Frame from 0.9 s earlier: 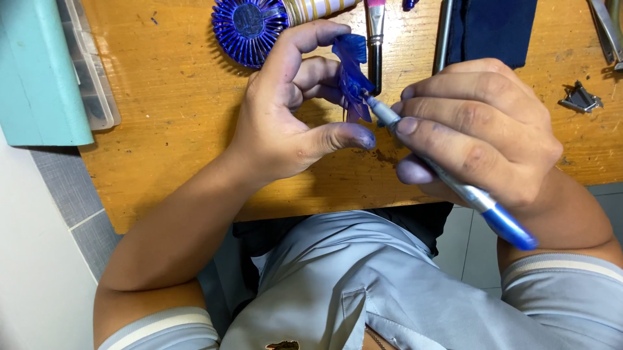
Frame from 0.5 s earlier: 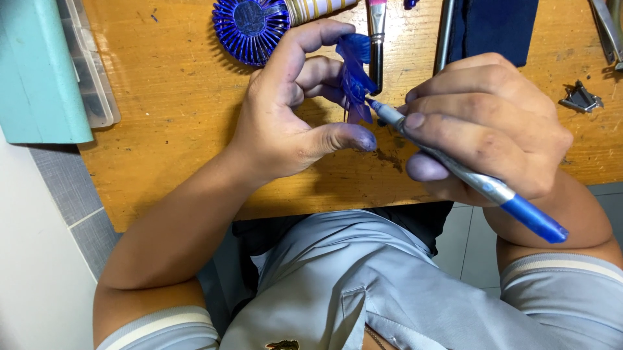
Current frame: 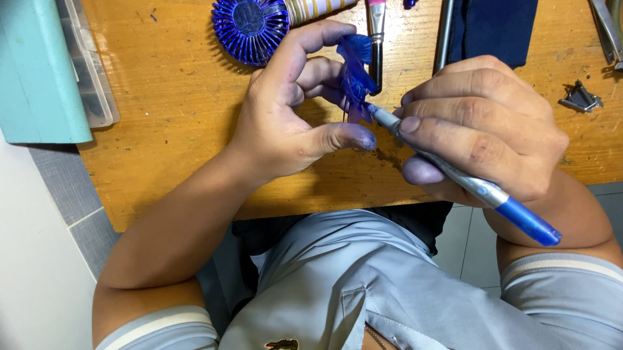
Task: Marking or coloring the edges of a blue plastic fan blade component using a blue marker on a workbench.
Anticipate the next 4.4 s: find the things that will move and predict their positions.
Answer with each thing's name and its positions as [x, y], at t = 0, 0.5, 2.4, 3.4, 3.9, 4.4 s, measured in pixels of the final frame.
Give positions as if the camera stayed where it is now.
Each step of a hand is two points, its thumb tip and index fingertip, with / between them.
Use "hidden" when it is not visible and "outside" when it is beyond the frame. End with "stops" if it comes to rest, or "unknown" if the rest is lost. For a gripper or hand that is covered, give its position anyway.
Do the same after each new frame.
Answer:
blue plastic fan blade: [356, 78] [362, 80] [346, 108] [348, 103] stops
silver and blue marker: [463, 175] [466, 177] [439, 53] [456, 107] [487, 38] outside
blue marker cap: [410, 3] [410, 3] [412, 29] [359, 125] [545, 76] outside
left hand: [368, 145]/[346, 32] [375, 151]/[351, 32] [339, 70]/[339, 29] [353, 110]/[374, 85] [378, 77]/outside [355, 84]/[354, 56]
right hand: [408, 170]/[406, 126] [408, 172]/[409, 127] [404, 64]/[445, 39] [425, 112]/[364, 102] [431, 26]/outside unknown

